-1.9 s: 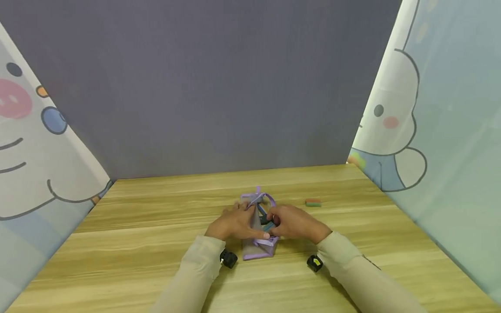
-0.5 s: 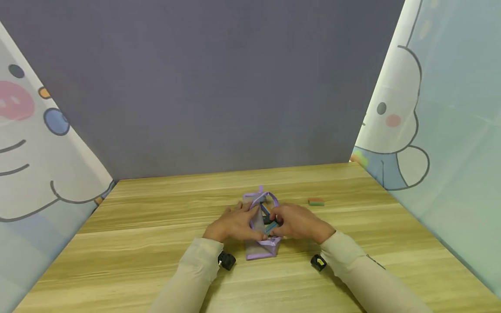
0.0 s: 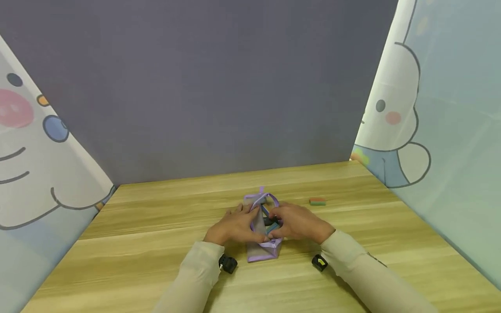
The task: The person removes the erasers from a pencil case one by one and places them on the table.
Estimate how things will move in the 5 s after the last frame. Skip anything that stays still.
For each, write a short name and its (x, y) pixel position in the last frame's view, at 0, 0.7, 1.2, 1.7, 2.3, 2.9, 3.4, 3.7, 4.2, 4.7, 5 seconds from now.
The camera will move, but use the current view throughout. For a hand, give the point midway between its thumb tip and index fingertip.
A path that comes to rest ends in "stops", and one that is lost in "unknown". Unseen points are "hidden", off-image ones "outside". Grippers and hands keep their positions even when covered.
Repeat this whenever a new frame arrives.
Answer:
teal eraser: (272, 228) (272, 226) (274, 226) (274, 225) (274, 225) (275, 223) (275, 223) (275, 222) (279, 223) stops
right hand: (269, 232) (271, 232) (273, 231) (272, 229) (271, 230) (273, 229) (273, 229) (272, 230) (276, 231) (279, 230) (280, 229)

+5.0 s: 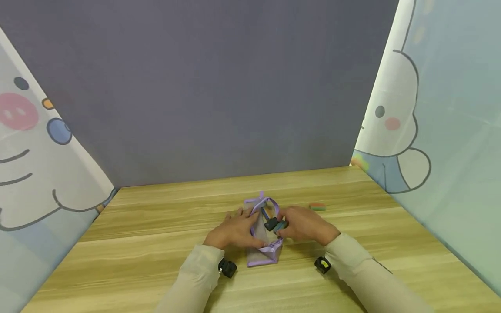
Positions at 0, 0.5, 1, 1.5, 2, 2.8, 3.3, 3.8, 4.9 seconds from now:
teal eraser: (280, 226) (280, 227) (281, 226) (282, 226) (282, 226) (282, 224) (283, 219) (282, 216) (284, 214)
right hand: (279, 233) (279, 233) (278, 233) (281, 230) (281, 229) (281, 226) (281, 223) (281, 221) (285, 217)

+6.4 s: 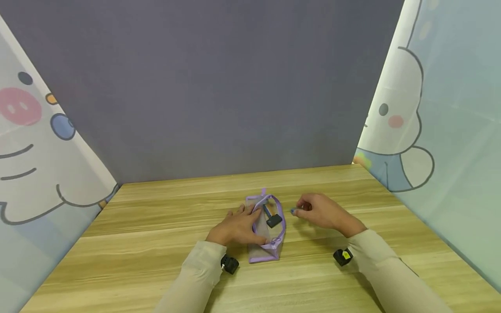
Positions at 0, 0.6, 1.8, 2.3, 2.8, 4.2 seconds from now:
teal eraser: (294, 211) (302, 211) (315, 210) (320, 212) (325, 212) (328, 216)
right hand: (296, 214) (304, 214) (317, 213) (321, 215) (325, 215) (328, 218)

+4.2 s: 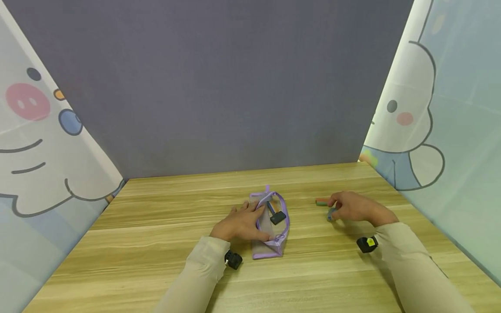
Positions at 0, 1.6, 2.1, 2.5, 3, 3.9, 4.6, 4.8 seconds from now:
right hand: (332, 216) (334, 213) (330, 206) (326, 205) (320, 205) (297, 209) (289, 208) (286, 212)

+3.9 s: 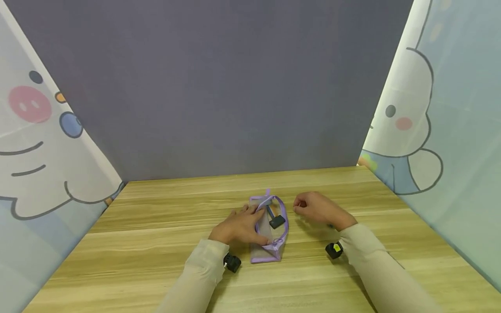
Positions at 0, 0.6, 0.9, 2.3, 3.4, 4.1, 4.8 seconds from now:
right hand: (296, 212) (289, 211) (285, 215) (277, 223) stops

